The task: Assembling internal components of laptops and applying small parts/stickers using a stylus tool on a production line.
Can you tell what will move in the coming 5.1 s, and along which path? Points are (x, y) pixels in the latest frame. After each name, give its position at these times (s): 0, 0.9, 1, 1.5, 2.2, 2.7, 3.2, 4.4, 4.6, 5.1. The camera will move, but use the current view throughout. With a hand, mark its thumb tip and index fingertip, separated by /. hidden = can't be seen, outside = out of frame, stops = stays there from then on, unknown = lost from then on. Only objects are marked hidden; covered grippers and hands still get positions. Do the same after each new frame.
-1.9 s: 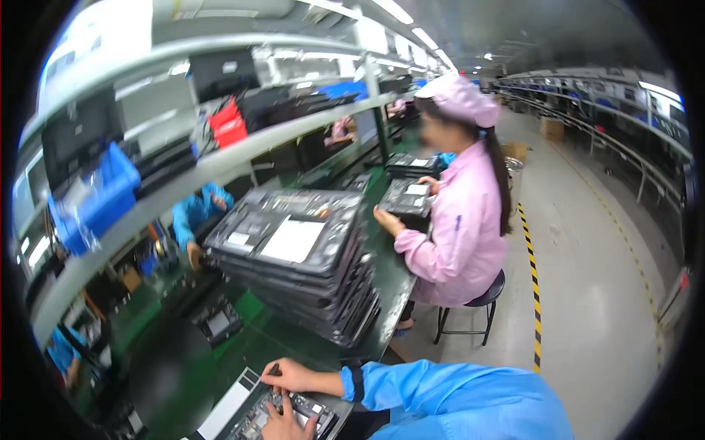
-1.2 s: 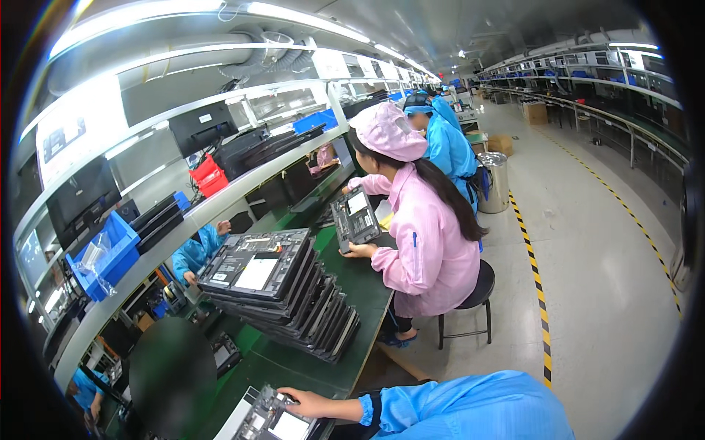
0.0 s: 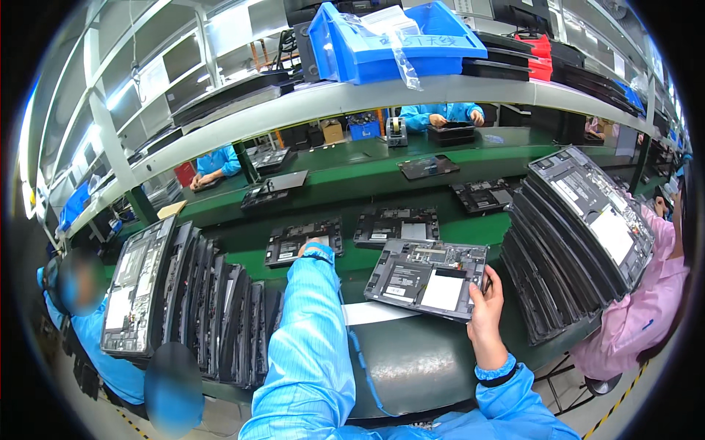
open laptop chassis with battery: (427, 278) (331, 257) (324, 255) (293, 247) stops
open laptop chassis with battery: (304, 240) (324, 224) (314, 257) (382, 332) (409, 359) stops
black tweezers: hidden hidden hidden hidden (444, 277) (446, 281) (445, 281) (441, 313) (443, 315) (443, 319)
left hand: (326, 255)/(325, 251) (331, 245)/(324, 232) (325, 291)/(308, 270) (407, 368)/(395, 354) (420, 329)/(411, 325) (434, 319)/(422, 298) (433, 319)/(422, 299) (398, 328)/(390, 333) (402, 329)/(395, 335) (406, 330)/(395, 337)
right hand: (473, 285)/(485, 266) (353, 214)/(341, 212) (343, 219)/(329, 219) (457, 315)/(453, 298) (438, 272)/(434, 277) (440, 279)/(442, 287) (438, 281)/(440, 283) (433, 311)/(428, 312) (436, 311)/(431, 313) (434, 317)/(432, 318)

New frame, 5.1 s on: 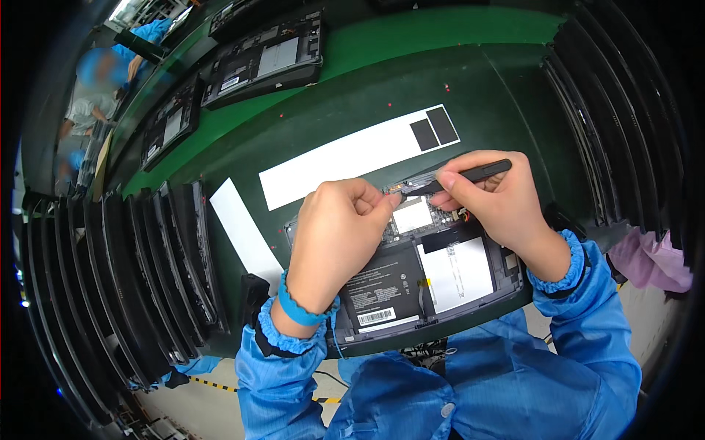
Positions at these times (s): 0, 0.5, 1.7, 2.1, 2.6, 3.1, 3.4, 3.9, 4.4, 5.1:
black tweezers: (460, 178) (458, 177) (299, 274) (303, 270) (305, 274) (324, 263) (442, 168) (402, 186) (401, 198) (402, 191)
white sticker backing strip: (246, 236) (246, 236) (240, 249) (239, 253) (238, 254) (244, 257) (246, 271) (235, 267) stops
left hand: (392, 200)/(374, 214) (394, 198)/(373, 210) (282, 293)/(272, 280) (282, 293)/(274, 281) (284, 293)/(276, 280) (288, 301)/(279, 285) (277, 303)/(262, 288) (358, 280)/(358, 257) (359, 281)/(358, 258) (371, 277)/(367, 236)
right hand: (443, 176)/(438, 176) (441, 176)/(435, 177) (287, 286)/(293, 270) (293, 284)/(298, 268) (298, 284)/(295, 273) (306, 273)/(303, 262) (423, 171)/(412, 164) (385, 194)/(378, 190) (387, 201)/(378, 195) (387, 195)/(381, 190)

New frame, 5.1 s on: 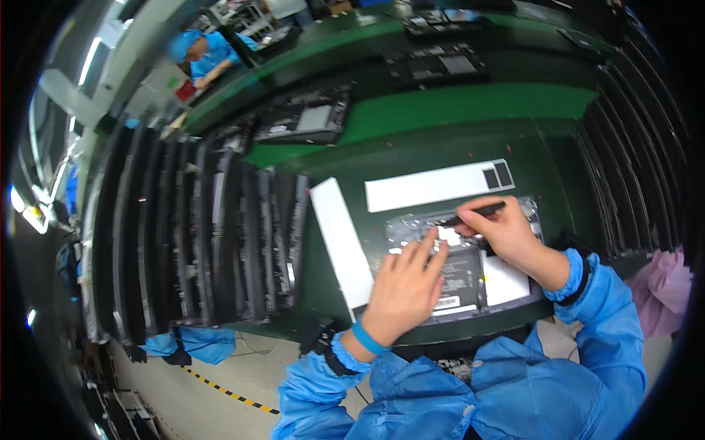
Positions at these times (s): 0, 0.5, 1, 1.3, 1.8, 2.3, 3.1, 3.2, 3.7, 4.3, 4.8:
open laptop chassis with battery: (465, 261) (465, 261) (465, 261) (465, 261) (465, 261) (465, 261) (465, 261) (465, 261) (465, 261) (465, 261) (468, 223)
black tweezers: (474, 214) (477, 208) (393, 278) (389, 277) (392, 279) (540, 194) (535, 204) (537, 205) (533, 205) (558, 198) (549, 213)
left hand: (437, 279)/(443, 244) (386, 296)/(381, 273) (366, 312)/(364, 297) (364, 312)/(362, 295) (365, 314)/(363, 297) (486, 282)/(484, 254) (506, 283)/(512, 263) (506, 283)/(512, 263) (506, 283)/(511, 262) (493, 273)/(487, 229) (405, 260)/(392, 238)
right hand: (463, 215)/(458, 212) (469, 206)/(460, 205) (382, 285)/(386, 278) (380, 283)/(385, 277) (380, 290)/(379, 282) (531, 191)/(526, 190) (527, 202)/(524, 204) (531, 200)/(526, 203) (525, 204)/(521, 205) (556, 186)/(547, 178) (541, 225)/(551, 195)

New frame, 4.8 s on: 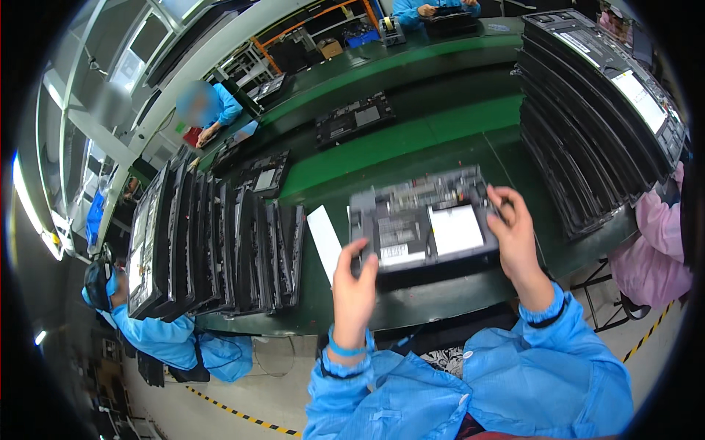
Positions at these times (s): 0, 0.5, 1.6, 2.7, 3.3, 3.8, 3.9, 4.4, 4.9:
open laptop chassis with battery: (423, 225) (401, 141) (349, 142) stops
open laptop chassis with battery: (355, 119) (355, 119) (390, 208) (425, 244) (424, 247) (429, 242) (413, 252) (472, 271) (472, 271)
open laptop chassis with battery: (260, 176) (260, 176) (260, 176) (245, 197) (235, 189) (274, 124) (244, 130) (426, 137) (414, 179)
black tweezers: (495, 207) (452, 125) hidden (480, 205) (483, 208) (487, 202) (468, 199) hidden hidden
left hand: (375, 258)/(365, 244) (352, 146)/(347, 153) (340, 254)/(332, 245) (288, 194)/(285, 196) (274, 176)/(270, 176) (297, 137)/(293, 135) (267, 146)/(263, 144) (437, 179)/(428, 168) (354, 192)/(334, 173)
right hand: (488, 218)/(493, 192) (448, 128)/(451, 119) (440, 134)/(436, 135) (474, 222)/(472, 210) (476, 224)/(474, 214) (478, 216)/(478, 204) (457, 209)/(457, 193) (453, 151)/(449, 140) (491, 160)/(479, 150)

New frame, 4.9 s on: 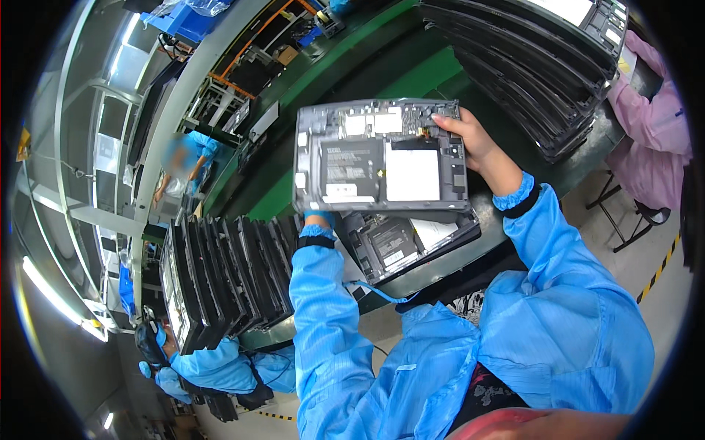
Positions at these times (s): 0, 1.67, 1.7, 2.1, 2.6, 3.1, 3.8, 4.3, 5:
open laptop chassis with battery: (381, 156) (411, 227) stops
black tweezers: hidden (434, 123) (434, 120) (429, 120) (426, 129) (426, 129) (433, 114) (409, 156) (408, 163)
left hand: (339, 185)/(318, 174) (348, 231)/(340, 240) (345, 224)/(337, 230) (415, 153)/(412, 154) (416, 158)/(410, 163) (420, 162)/(411, 158) (418, 160)/(411, 163) (377, 190)/(382, 199) (382, 193)/(382, 204)
right hand: (436, 117)/(424, 110) (421, 122)/(423, 124) (419, 120)/(422, 125) (421, 121)/(428, 126) (419, 132)/(422, 134) (420, 130)/(422, 131) (420, 117)/(420, 120) (402, 159)/(401, 161) (399, 168)/(399, 165)

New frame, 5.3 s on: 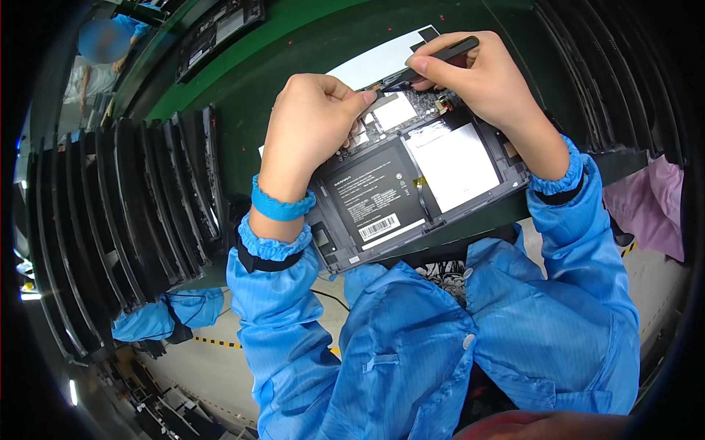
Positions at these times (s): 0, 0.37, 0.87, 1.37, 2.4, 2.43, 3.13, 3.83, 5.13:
left hand: (368, 95)/(354, 112) (375, 93)/(356, 111) (372, 88)/(356, 107) (370, 92)/(355, 110) (363, 95)/(352, 113) (362, 95)/(351, 113) (362, 96)/(348, 113) (362, 98)/(350, 114) (369, 73)/(343, 98)

